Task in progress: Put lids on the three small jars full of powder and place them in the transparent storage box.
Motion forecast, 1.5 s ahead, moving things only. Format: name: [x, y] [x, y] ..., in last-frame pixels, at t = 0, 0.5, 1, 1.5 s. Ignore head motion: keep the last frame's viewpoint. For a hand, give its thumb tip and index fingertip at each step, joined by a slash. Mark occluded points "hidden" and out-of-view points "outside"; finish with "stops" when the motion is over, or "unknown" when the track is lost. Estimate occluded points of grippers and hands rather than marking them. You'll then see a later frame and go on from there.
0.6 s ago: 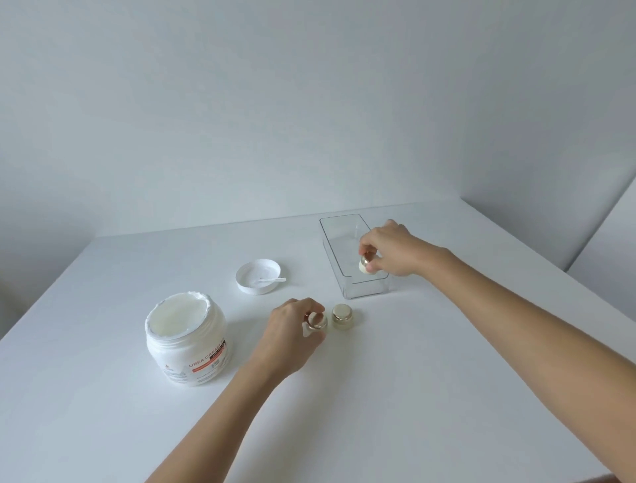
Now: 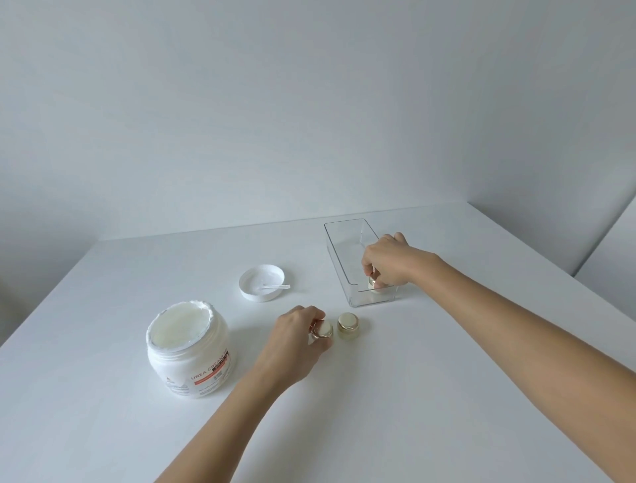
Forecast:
small jar with gold lid: [322, 332] [305, 263] [360, 268] [358, 288]
small jar with gold lid: [348, 325] [346, 326] [375, 339] [387, 340]
left hand: [328, 331]/[323, 313] [312, 261]/[307, 259] [366, 271]/[356, 270] [362, 294]/[357, 278]
right hand: [378, 283]/[369, 273] [340, 324]/[337, 304] [372, 340]/[380, 335] [386, 341]/[392, 335]

